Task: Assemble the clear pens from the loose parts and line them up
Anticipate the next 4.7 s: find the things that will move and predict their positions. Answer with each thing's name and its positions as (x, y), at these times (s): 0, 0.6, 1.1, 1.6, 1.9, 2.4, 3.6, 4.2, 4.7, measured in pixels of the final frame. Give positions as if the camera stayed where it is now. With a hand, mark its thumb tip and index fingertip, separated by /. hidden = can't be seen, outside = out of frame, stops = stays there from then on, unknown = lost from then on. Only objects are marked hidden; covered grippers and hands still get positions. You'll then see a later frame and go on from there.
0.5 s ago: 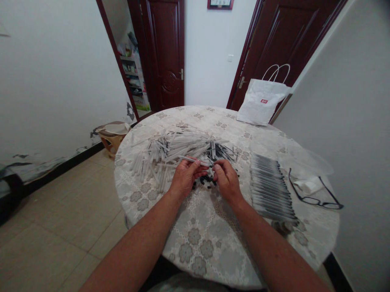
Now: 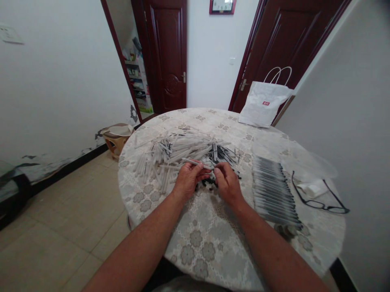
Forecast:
clear plastic pen: (197, 165) (198, 165) (198, 165) (199, 165) (200, 165) (202, 165) (209, 164) (202, 164) (194, 169)
left hand: (204, 164)/(200, 164) (203, 164)/(200, 164) (204, 164)/(201, 164) (204, 165)/(201, 165) (205, 165)/(203, 165) (206, 165)/(205, 167) (190, 164)/(191, 157) (184, 163)/(185, 161) (181, 161)/(182, 158)
right hand: (216, 170)/(214, 171) (215, 172)/(215, 168) (214, 172)/(214, 171) (215, 172)/(214, 173) (218, 169)/(215, 175) (216, 169)/(213, 171) (227, 164)/(223, 164) (220, 169)/(218, 167) (205, 180)/(200, 175)

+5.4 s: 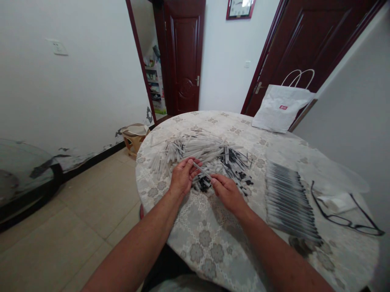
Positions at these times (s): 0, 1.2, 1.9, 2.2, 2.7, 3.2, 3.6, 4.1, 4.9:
clear plastic pen: (204, 171) (285, 196) hidden hidden hidden hidden hidden hidden hidden
left hand: (194, 160)/(195, 160) (203, 165)/(202, 166) (202, 168)/(202, 167) (203, 172)/(204, 170) (201, 175)/(203, 171) (201, 175)/(203, 174) (201, 174)/(204, 171) (201, 170)/(202, 167) (196, 168)/(200, 166)
right hand: (212, 180)/(207, 180) (297, 202)/(295, 203) (251, 186)/(250, 185) (235, 180)/(238, 180) (236, 180)/(237, 182) (237, 178)/(238, 179) (242, 175)/(242, 176) stops

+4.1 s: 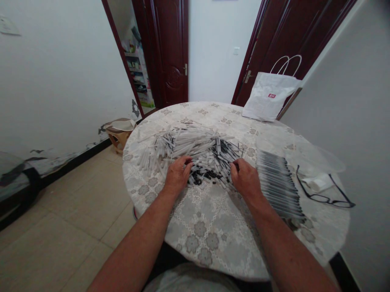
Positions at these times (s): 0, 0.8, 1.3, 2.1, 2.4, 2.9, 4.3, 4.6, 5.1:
clear plastic pen: hidden hidden (185, 153) (183, 152) (183, 153) (183, 153) (204, 174) (204, 170) (191, 161)
left hand: (192, 163)/(193, 160) (187, 162)/(191, 159) (183, 152)/(184, 151) (180, 151)/(182, 151) (181, 151)/(182, 151) (182, 152)/(182, 152) (205, 171)/(206, 173) (202, 168)/(202, 167) (190, 157)/(189, 159)
right hand: (233, 165)/(233, 166) (233, 165)/(233, 166) (238, 163)/(234, 160) (241, 163)/(239, 159) (240, 164)/(237, 161) (239, 164)/(236, 161) (211, 184)/(208, 179) (214, 178)/(213, 173) (230, 174)/(227, 172)

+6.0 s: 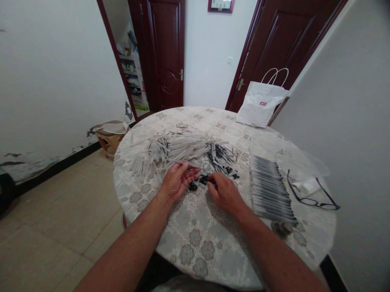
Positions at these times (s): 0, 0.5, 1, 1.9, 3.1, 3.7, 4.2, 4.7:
clear plastic pen: (188, 166) (193, 168) (195, 169) (195, 170) (196, 173) (198, 173) (198, 174) (205, 172)
small black pen tip: hidden (213, 170) (210, 174) (211, 175) (211, 180) (210, 179) hidden hidden
left hand: (190, 164)/(188, 165) (198, 169)/(195, 168) (200, 171)/(197, 170) (202, 172)/(199, 171) (204, 175)/(201, 174) (203, 173)/(200, 175) (202, 174)/(201, 177) (194, 167)/(194, 167)
right hand: (209, 183)/(209, 182) (214, 174)/(214, 172) (210, 177)/(211, 175) (212, 178)/(213, 174) (215, 177)/(213, 186) (212, 179)/(211, 185) (211, 182)/(207, 181) (217, 179)/(213, 175)

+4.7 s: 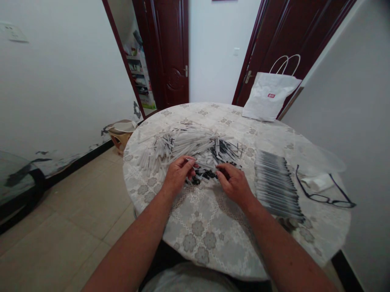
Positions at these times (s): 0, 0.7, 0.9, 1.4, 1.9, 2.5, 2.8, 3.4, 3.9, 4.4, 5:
clear plastic pen: (206, 166) (208, 170) (220, 159) (223, 157) (201, 167) (202, 167) (201, 167) (216, 177) (273, 182) hidden hidden
left hand: (195, 161)/(195, 161) (201, 168)/(200, 171) (206, 180)/(208, 179) (206, 174)/(208, 174) (187, 156)/(185, 154) (191, 158)/(192, 156) (192, 158)/(192, 158) (195, 160)/(195, 161) (186, 155)/(187, 157) (177, 154)/(179, 155) (170, 154)/(170, 153)
right hand: (218, 173)/(215, 169) (215, 177)/(210, 174) (227, 166)/(223, 163) (230, 165)/(227, 162) (214, 178)/(211, 175) (212, 178)/(208, 173) (211, 176)/(208, 176) (225, 181)/(223, 182) (286, 187)/(282, 186) (265, 181)/(262, 180) (225, 166)/(228, 167)

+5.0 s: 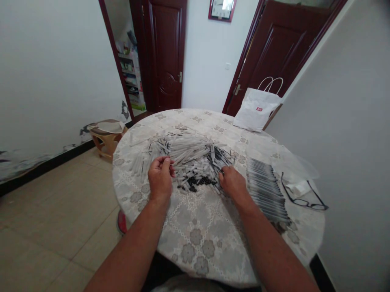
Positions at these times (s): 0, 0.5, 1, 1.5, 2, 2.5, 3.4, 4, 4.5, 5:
clear plastic pen: hidden hidden hidden (161, 163) (170, 169) (176, 166) (178, 168) (198, 176) (187, 173) (184, 173)
thin pen ink refill: hidden hidden hidden (218, 167) (213, 167) (213, 169) (205, 170) hidden hidden hidden
left hand: (169, 159)/(169, 158) (150, 181)/(150, 179) (166, 178)/(164, 173) (165, 172)/(167, 170) (175, 173)/(177, 172) (178, 167)/(176, 166) (181, 170)/(179, 169) (195, 173)/(196, 173) (185, 168)/(188, 169) (182, 167)/(183, 168)
right hand: (221, 173)/(223, 174) (225, 176)/(225, 179) (225, 175)/(225, 176) (224, 174)/(223, 173) (222, 174)/(220, 175) (222, 173)/(221, 174) (221, 173)/(220, 175) (212, 181)/(212, 181) (209, 181)/(207, 181) (196, 196)/(199, 192)

